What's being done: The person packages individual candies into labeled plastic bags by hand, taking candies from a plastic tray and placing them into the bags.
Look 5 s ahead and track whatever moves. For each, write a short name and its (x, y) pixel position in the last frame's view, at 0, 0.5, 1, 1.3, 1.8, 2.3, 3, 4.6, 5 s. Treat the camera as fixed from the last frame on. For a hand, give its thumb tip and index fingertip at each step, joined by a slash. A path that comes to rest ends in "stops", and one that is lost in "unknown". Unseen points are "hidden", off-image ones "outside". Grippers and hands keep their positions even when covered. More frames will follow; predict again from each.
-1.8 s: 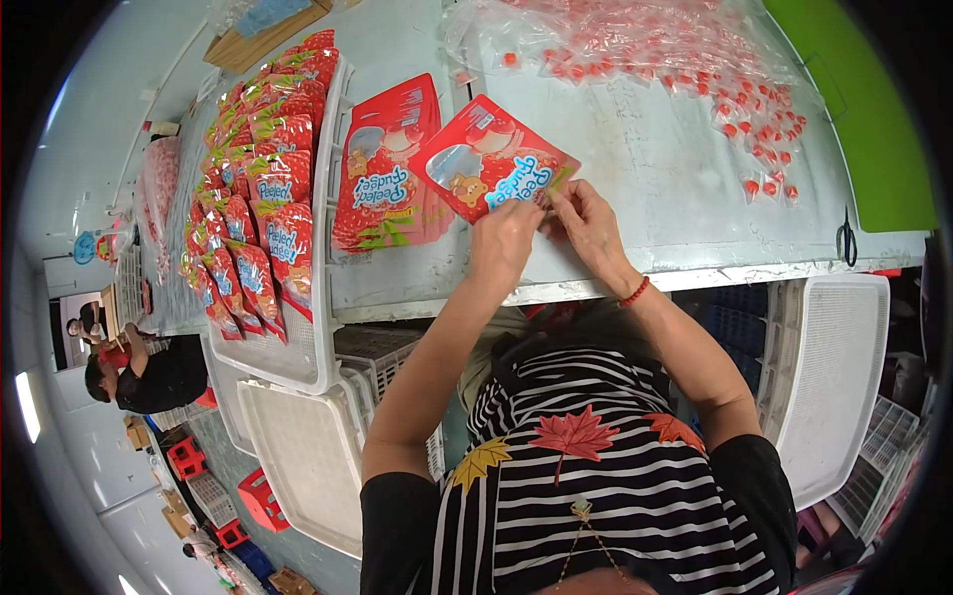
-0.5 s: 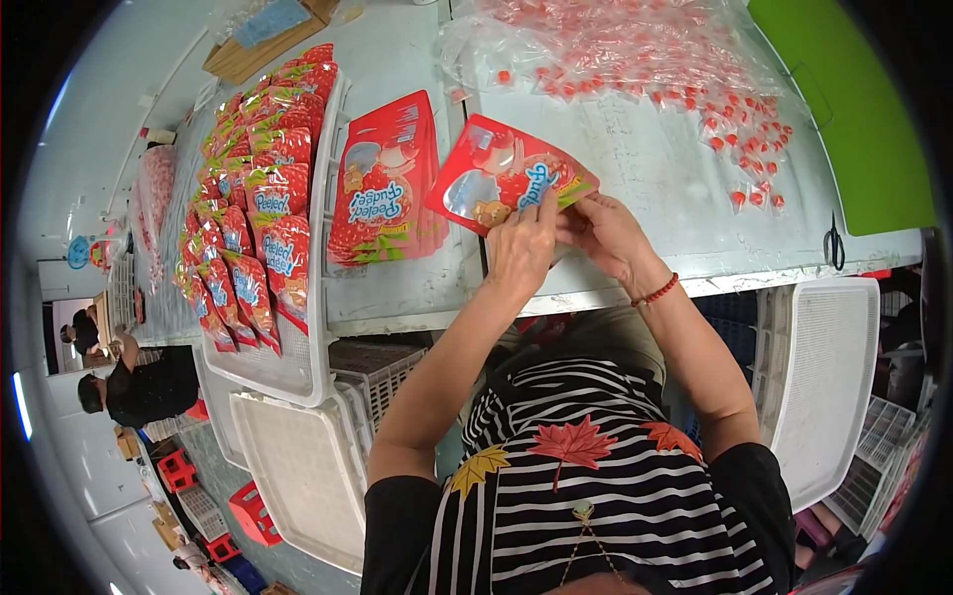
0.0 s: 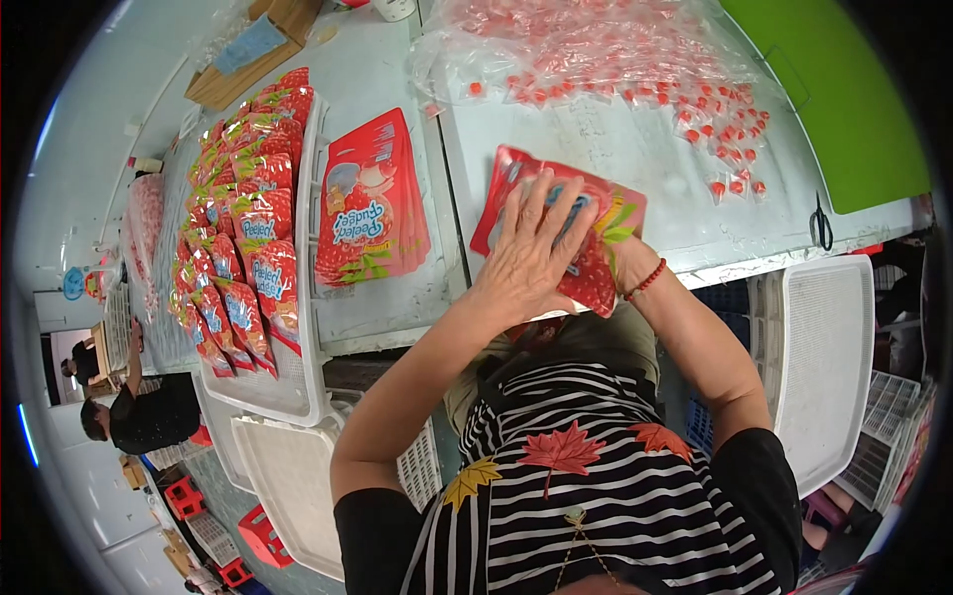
red Peeled Fudge pouch: (554, 226) (510, 241) (489, 259) (444, 254) (405, 272) (408, 275) (412, 260) (393, 272) (395, 265)
bunch of wrapped red candies: hidden (724, 140) (686, 146) (626, 172) (619, 179) (619, 179) (594, 166) (506, 212) (506, 212)
left hand: (578, 310)/(592, 199) (527, 274)/(507, 195) (510, 293)/(450, 212) (483, 286)/(398, 218) (442, 294)/(375, 256) (452, 305)/(370, 254) (453, 295)/(372, 242) (437, 297)/(385, 272) (439, 291)/(383, 261)
right hand: (563, 199)/(532, 205) (613, 199)/(608, 196) (647, 152)/(664, 133) (648, 155)/(645, 142) (677, 184)/(681, 163) (672, 191)/(676, 167) (570, 183)/(584, 136) (726, 147)/(719, 142) (609, 185)/(620, 153)

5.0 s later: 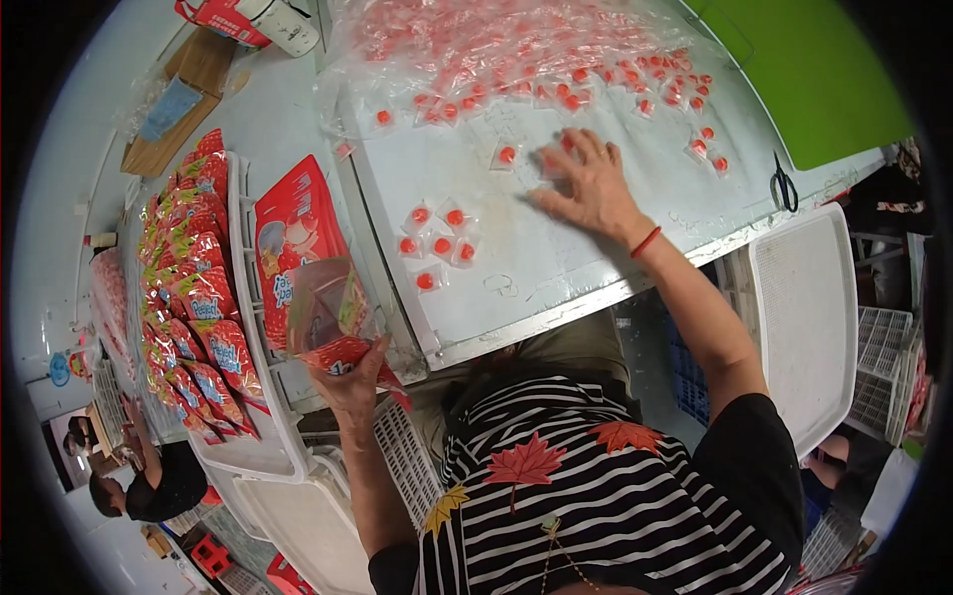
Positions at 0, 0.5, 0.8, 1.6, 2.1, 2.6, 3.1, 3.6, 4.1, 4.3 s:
red Peeled Fudge pouch: (334, 323) (337, 320) (327, 331) (327, 328) (335, 331) (410, 252) (404, 251) (401, 250) (382, 253) (321, 273)
bunch of wrapped red candies: (435, 244) (399, 243) stops
bunch of wrapped red candies: (569, 167) (453, 246) (450, 254) stops
bunch of wrapped red candies: hidden (571, 92) (571, 90) (531, 152) (535, 176) (540, 155) (455, 207) (430, 198) hidden hidden
left hand: (382, 340)/(322, 321) (382, 340)/(318, 323) (375, 349)/(313, 332) (374, 347)/(319, 332) (391, 353)/(301, 323) (458, 271)/(354, 227) (465, 266)/(371, 222) (468, 260)/(367, 220) (439, 260)/(332, 238) (391, 275)/(265, 272)
right hand: (541, 192)/(549, 153) (430, 256)/(431, 231) (553, 96)/(558, 76) (619, 101)/(603, 94) (503, 199)/(498, 170) (516, 154)/(525, 154) (429, 198)/(447, 203) (384, 167)/(403, 173) (380, 198)/(389, 188) (449, 195)/(454, 151)

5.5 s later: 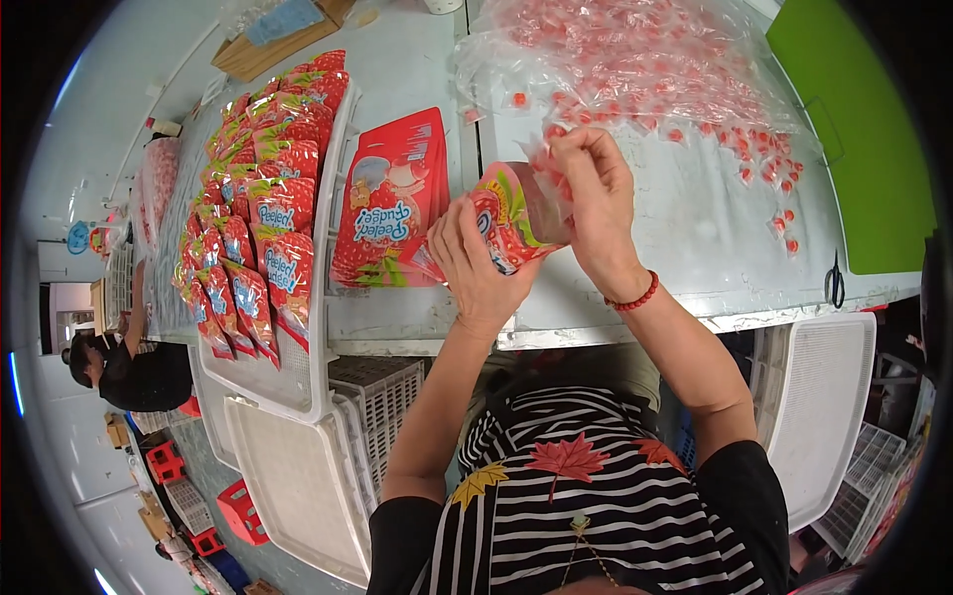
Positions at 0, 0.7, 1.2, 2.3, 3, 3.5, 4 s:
red Peeled Fudge pouch: (506, 219) (491, 215) (348, 258) (483, 227) (499, 223) (472, 219) (574, 248)
bunch of wrapped red candies: (555, 167) (523, 236) hidden hidden hidden hidden hidden
left hand: (546, 241)/(471, 196) (537, 242)/(449, 201) (403, 252)/(325, 260) (533, 256)/(442, 201) (563, 245)/(460, 189) (535, 248)/(420, 201) (622, 276)/(559, 204)
right hand: (563, 143)/(561, 144) (503, 243)/(513, 212) (542, 223)/(559, 183) (519, 180)/(531, 181) (503, 150)/(491, 154) (614, 233)/(624, 212) (640, 246)/(633, 224)

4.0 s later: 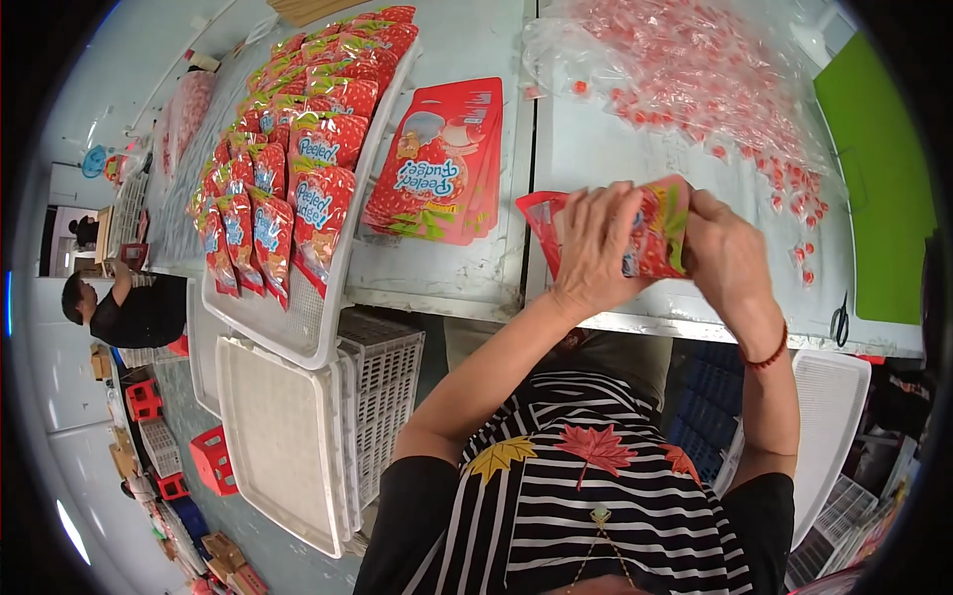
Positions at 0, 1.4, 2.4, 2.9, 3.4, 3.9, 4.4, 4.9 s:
red Peeled Fudge pouch: (625, 231) (598, 250) (608, 277) (573, 254) (689, 318) (660, 285) (580, 238) (435, 203)
left hand: (661, 268)/(626, 183) (571, 201)/(581, 193) (592, 223)/(598, 214) (525, 210)/(527, 196) (704, 242)/(701, 251) (662, 205)/(669, 209) (532, 158)/(531, 146) (503, 249)/(411, 197)
right hand: (686, 241)/(684, 220) (650, 233)/(667, 221) (634, 254)/(648, 248) (611, 263)/(614, 238) (694, 289)/(710, 289) (683, 295)/(702, 287) (642, 270)/(657, 260) (453, 256)/(449, 238)

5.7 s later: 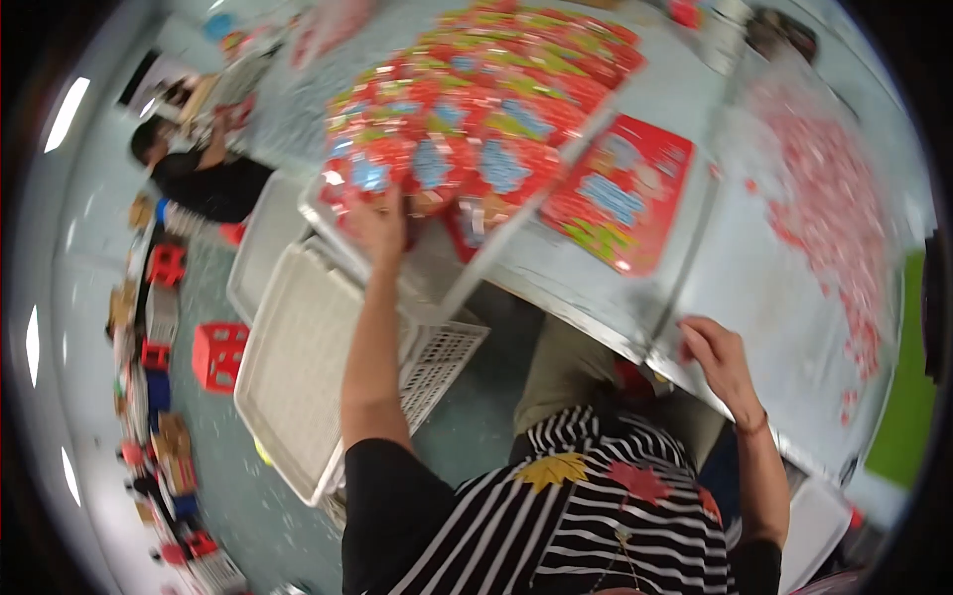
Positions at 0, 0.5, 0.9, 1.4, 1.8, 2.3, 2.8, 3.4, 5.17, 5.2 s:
red Peeled Fudge pouch: (357, 178) (372, 191) stops
red Peeled Fudge pouch: (618, 190) (616, 188) (617, 191) (616, 186) (702, 230) (700, 249) (705, 270) (747, 337) (723, 360) (723, 361)
left hand: (386, 194)/(342, 191) (596, 256)/(602, 218) (595, 244)/(608, 206) (577, 223)/(592, 203) (691, 287)/(679, 277) (692, 291)/(706, 275) (710, 324)/(726, 304) (666, 458)/(695, 439) (693, 409)/(761, 355) (695, 408)/(761, 355)
right hand: (682, 332)/(676, 327) (688, 344)/(681, 343) (687, 343)/(682, 341) (689, 342)/(683, 336) (704, 320)/(704, 315) (715, 316)/(721, 312) (737, 317)/(727, 307) (771, 346)/(763, 330) (720, 338)/(704, 329) (721, 338)/(705, 329)

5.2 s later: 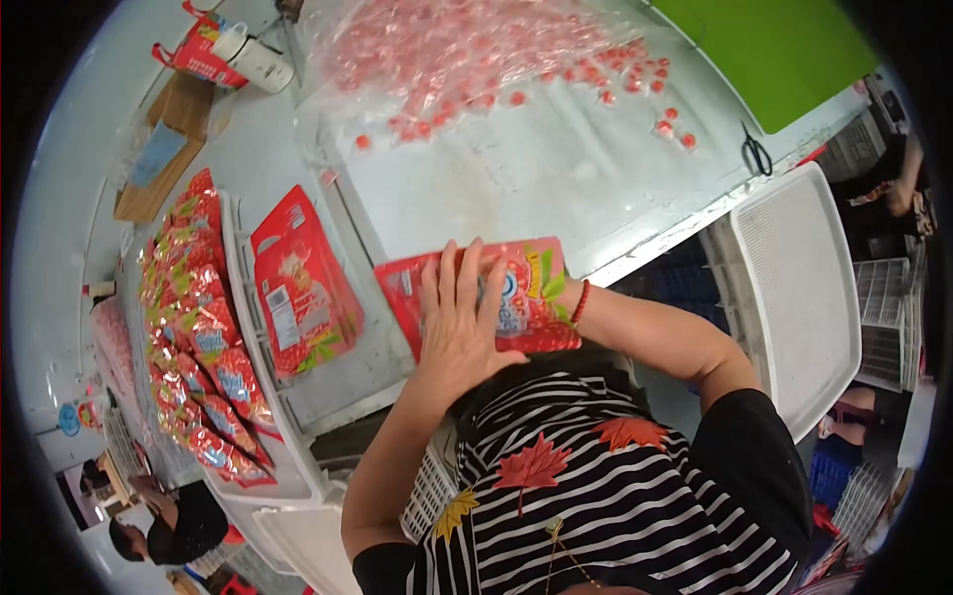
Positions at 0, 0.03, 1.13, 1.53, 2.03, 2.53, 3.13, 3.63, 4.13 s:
red Peeled Fudge pouch: (484, 297) (485, 297) (428, 292) (411, 289) (405, 331) (387, 353) (387, 355) (375, 357) (401, 363)
large clear plastic bag: (454, 62) (454, 62) (427, 27) (455, 58) stops
bunch of wrapped red candies: hidden hidden (473, 77) (464, 83) (486, 132) (467, 212) (467, 212) (467, 212) (439, 211)
left hand: (518, 351)/(499, 259) (518, 348)/(499, 259) (451, 315)/(399, 268) (432, 314)/(367, 273) (431, 356)/(365, 320) (417, 371)/(349, 350) (414, 372)/(349, 353) (408, 370)/(338, 355) (430, 389)/(361, 354)
right hand: (475, 274)/(457, 284) (477, 272)/(459, 282) outside (450, 109)/(449, 73) (491, 165)/(479, 136) (535, 127)/(523, 123) (502, 131)/(478, 133) (533, 238)/(534, 181) (450, 262)/(420, 215)

